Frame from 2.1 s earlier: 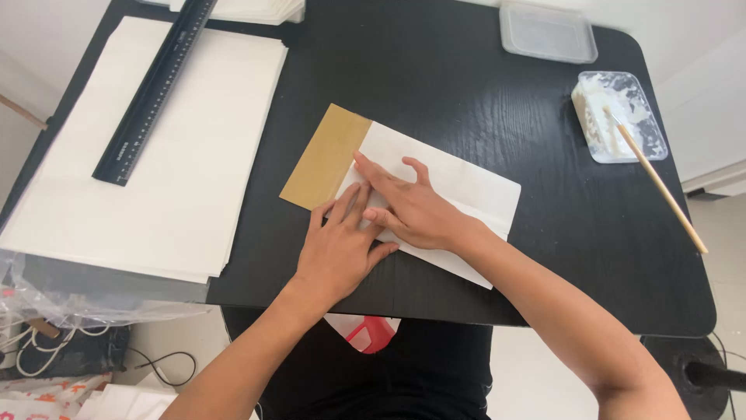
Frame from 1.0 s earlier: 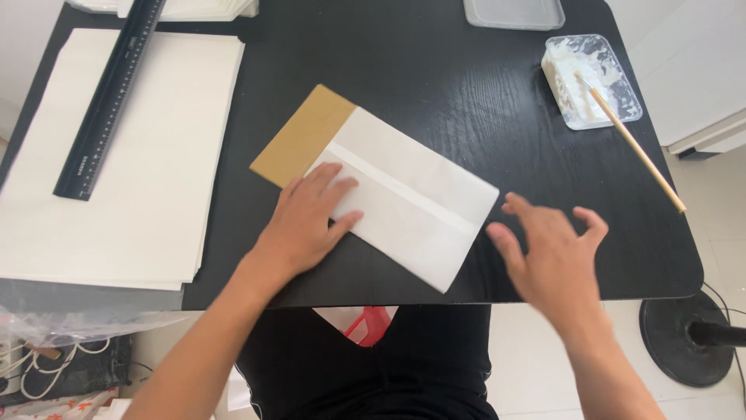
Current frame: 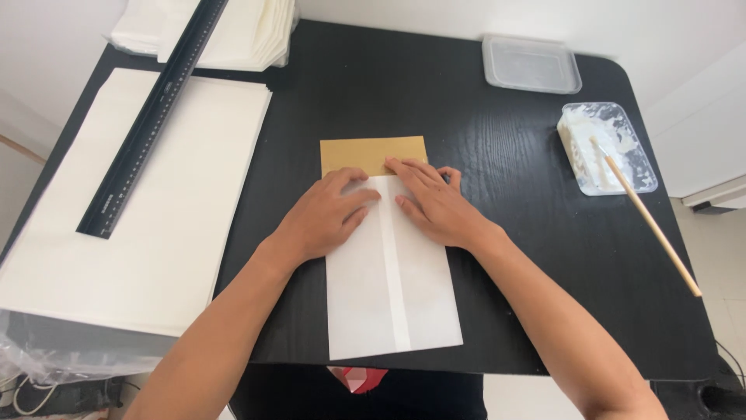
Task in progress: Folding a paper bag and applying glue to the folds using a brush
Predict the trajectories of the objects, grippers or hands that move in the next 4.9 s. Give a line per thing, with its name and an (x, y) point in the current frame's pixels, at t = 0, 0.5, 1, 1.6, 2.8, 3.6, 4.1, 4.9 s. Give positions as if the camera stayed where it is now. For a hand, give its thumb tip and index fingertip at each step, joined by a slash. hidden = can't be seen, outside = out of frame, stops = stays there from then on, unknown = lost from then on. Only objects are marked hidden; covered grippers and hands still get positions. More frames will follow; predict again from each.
left hand: (365, 209)/(374, 199) (374, 212)/(372, 189) (368, 224)/(378, 208) (382, 220)/(377, 188) (339, 216)/(372, 219) (339, 216)/(365, 218) (343, 209)/(361, 197) (340, 202)/(348, 195)

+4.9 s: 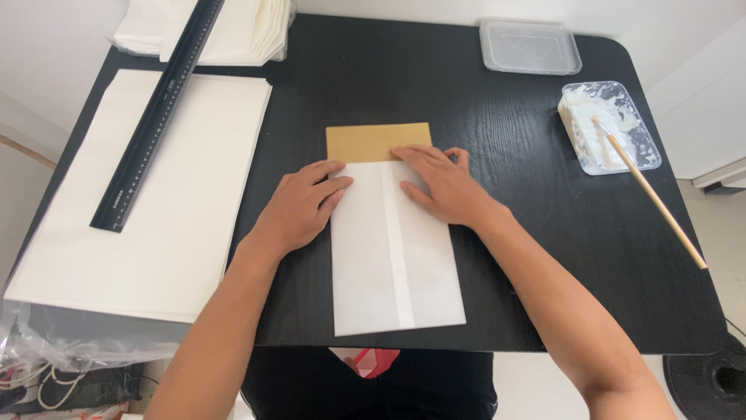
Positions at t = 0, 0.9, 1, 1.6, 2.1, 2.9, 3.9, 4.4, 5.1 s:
left hand: (341, 190)/(349, 184) (348, 380)/(357, 355) (358, 326)/(368, 310) (369, 254)/(385, 232) (355, 390)/(369, 376) (462, 369)/(476, 308) (418, 389)/(450, 351) (347, 337)/(370, 291) (347, 252)/(356, 239)
right hand: (402, 184)/(392, 153) (416, 180)/(403, 150) (415, 178)/(402, 151) (414, 178)/(404, 147) (414, 178)/(401, 150) (411, 176)/(400, 145) (413, 177)/(402, 147) (414, 178)/(401, 152) (404, 188)/(394, 171)

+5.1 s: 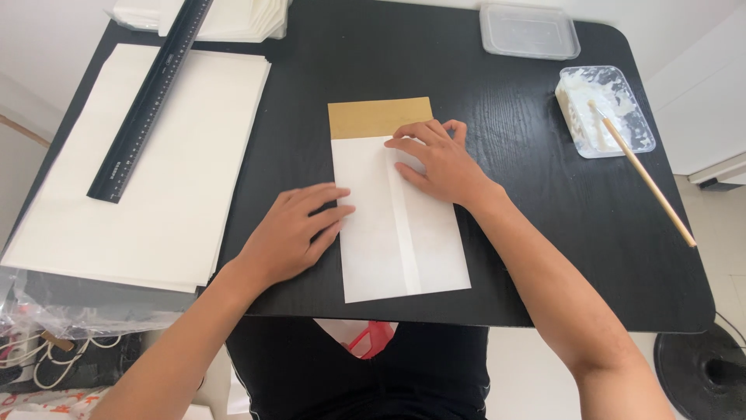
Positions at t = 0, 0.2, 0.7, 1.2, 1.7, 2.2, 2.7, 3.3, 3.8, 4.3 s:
white paper bag with brown cardboard insert: (396, 198) (394, 200) (397, 200) (401, 216) (402, 218) (402, 217) (403, 216) (394, 192) stops
left hand: (342, 224)/(351, 213) (347, 216)/(358, 204) (347, 214)/(359, 205) (350, 222)/(364, 214) (354, 225)/(365, 214) (352, 223)/(366, 213) (353, 222)/(366, 208) (345, 212)/(354, 185) (341, 207)/(346, 192) (342, 208)/(345, 195)
right hand: (399, 165)/(390, 148) (387, 182)/(387, 149) (376, 233)/(373, 144) (401, 151)/(425, 96) (370, 258)/(364, 160) (392, 216)/(387, 157) (407, 200)/(415, 146) (368, 361)/(340, 301) (352, 319)/(332, 253) (366, 363)/(351, 292)

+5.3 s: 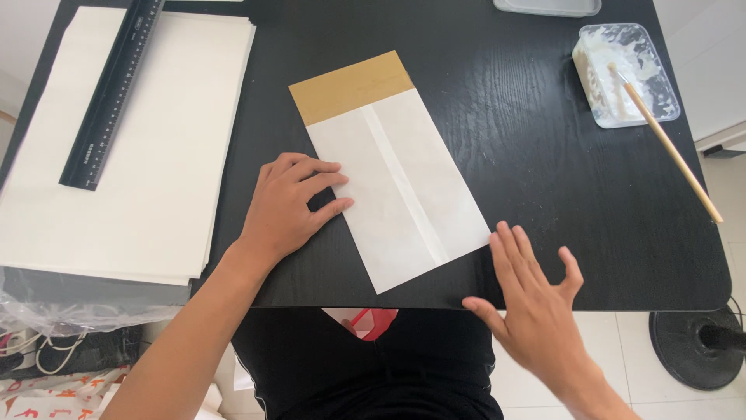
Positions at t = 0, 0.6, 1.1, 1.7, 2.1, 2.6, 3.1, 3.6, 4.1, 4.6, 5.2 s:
left hand: (347, 200)/(343, 183) (347, 197)/(345, 186) (419, 293)/(427, 247) (354, 200)/(363, 189) (399, 234)/(403, 203) (367, 197)/(373, 199) (364, 199)/(370, 201) (344, 241)/(351, 228) (423, 220)/(425, 199) (450, 214)/(448, 192) (352, 243)/(352, 227)
right hand: (467, 301)/(492, 236) (388, 333)/(405, 283) (385, 333)/(407, 290) (384, 327)/(405, 286) (377, 326)/(399, 277) (378, 320)/(396, 272) (371, 325)/(390, 269) (371, 329)/(388, 270) (371, 324)/(393, 273) (374, 322)/(397, 275) (378, 318)/(395, 273)

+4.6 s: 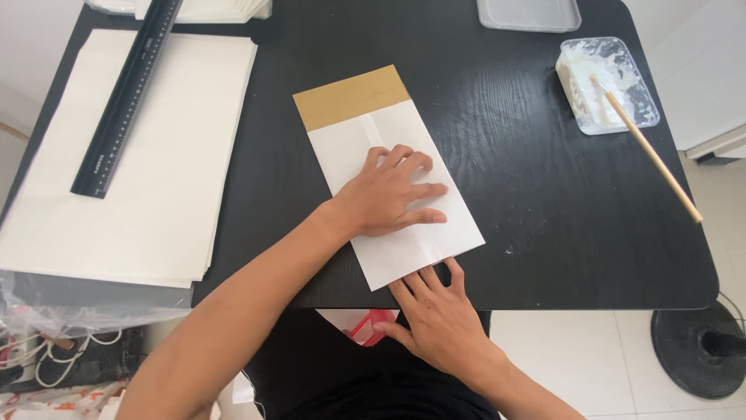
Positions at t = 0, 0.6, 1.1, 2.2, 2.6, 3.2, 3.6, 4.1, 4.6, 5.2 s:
left hand: (442, 217)/(440, 196) (349, 245)/(349, 230) (348, 222)/(348, 225) (343, 217)/(352, 224) (341, 214)/(357, 222) (419, 175)/(438, 176) (418, 164)/(450, 173) (413, 169)/(445, 171) (416, 170)/(447, 170) (350, 208)/(371, 208)
right hand: (371, 322)/(393, 277) (375, 318)/(391, 275) (369, 300)/(386, 247) (377, 284)/(388, 250) (374, 290)/(389, 254) (380, 289)/(393, 259) (391, 285)/(399, 243) (423, 258)/(445, 216) (422, 253)/(443, 211) (405, 279)/(415, 282)

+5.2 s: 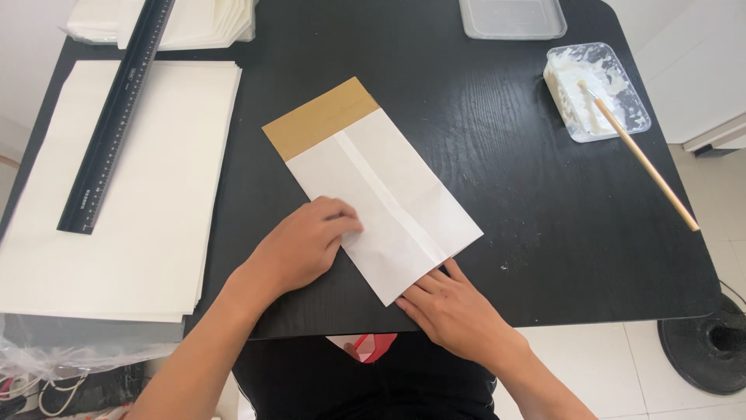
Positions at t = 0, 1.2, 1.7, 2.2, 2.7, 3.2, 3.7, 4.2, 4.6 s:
white paper bag with brown cardboard insert: (372, 190) (356, 185) (354, 177) (362, 179) (367, 181) stops
left hand: (339, 232)/(360, 230) (337, 230)/(344, 230) (333, 227)/(335, 231) (332, 229)/(334, 232) (326, 222)/(336, 221) (323, 216)/(324, 215) (326, 210)/(325, 211) stops
right hand: (398, 302)/(408, 304) (398, 261)/(372, 227) (444, 170)/(425, 160) (430, 178)/(408, 178) (429, 193)/(415, 183) (425, 193)/(421, 186) (427, 194)/(421, 191) (438, 231)/(427, 222) (429, 268)/(410, 264)

